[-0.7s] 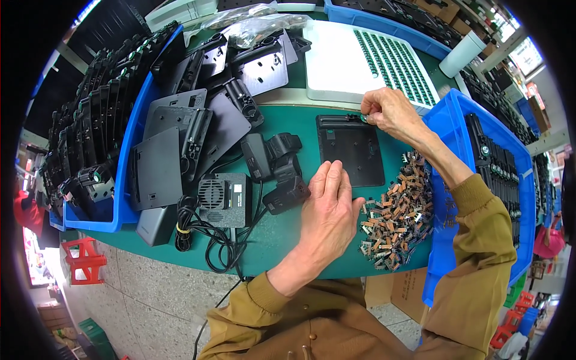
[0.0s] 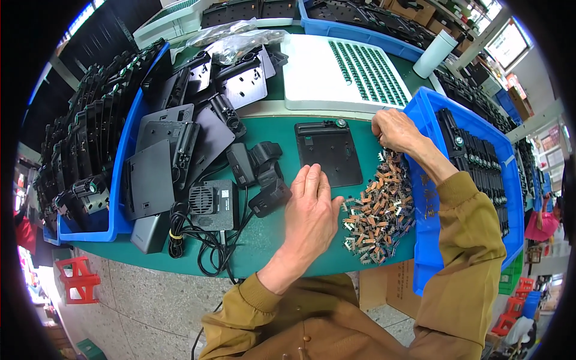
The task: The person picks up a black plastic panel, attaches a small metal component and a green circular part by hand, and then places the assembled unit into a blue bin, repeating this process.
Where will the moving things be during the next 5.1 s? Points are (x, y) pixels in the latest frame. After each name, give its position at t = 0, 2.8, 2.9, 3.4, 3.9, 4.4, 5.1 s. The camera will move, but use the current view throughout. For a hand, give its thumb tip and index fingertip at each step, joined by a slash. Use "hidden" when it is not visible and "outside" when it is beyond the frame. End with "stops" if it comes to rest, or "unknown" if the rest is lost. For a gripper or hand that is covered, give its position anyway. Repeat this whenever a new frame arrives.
right hand: (387, 133)/(383, 132) (364, 141)/(353, 139) (364, 141)/(353, 140) (358, 152)/(352, 149) (355, 154)/(352, 147) (379, 136)/(372, 125) (429, 143)/(422, 126)

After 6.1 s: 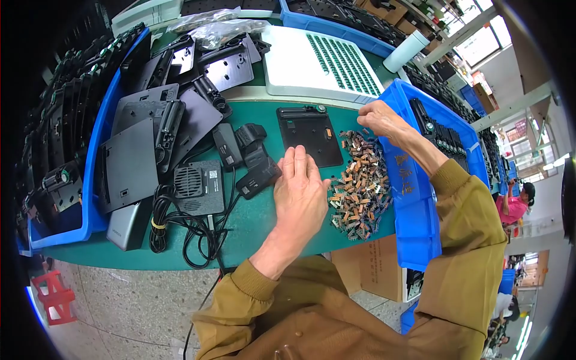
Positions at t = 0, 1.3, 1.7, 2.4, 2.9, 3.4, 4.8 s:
right hand: (359, 124)/(361, 123) (381, 139)/(383, 141) (378, 154)/(381, 155) (381, 162)/(385, 165) (384, 180)/(386, 179) (389, 204)/(390, 200) (341, 215)/(336, 205)

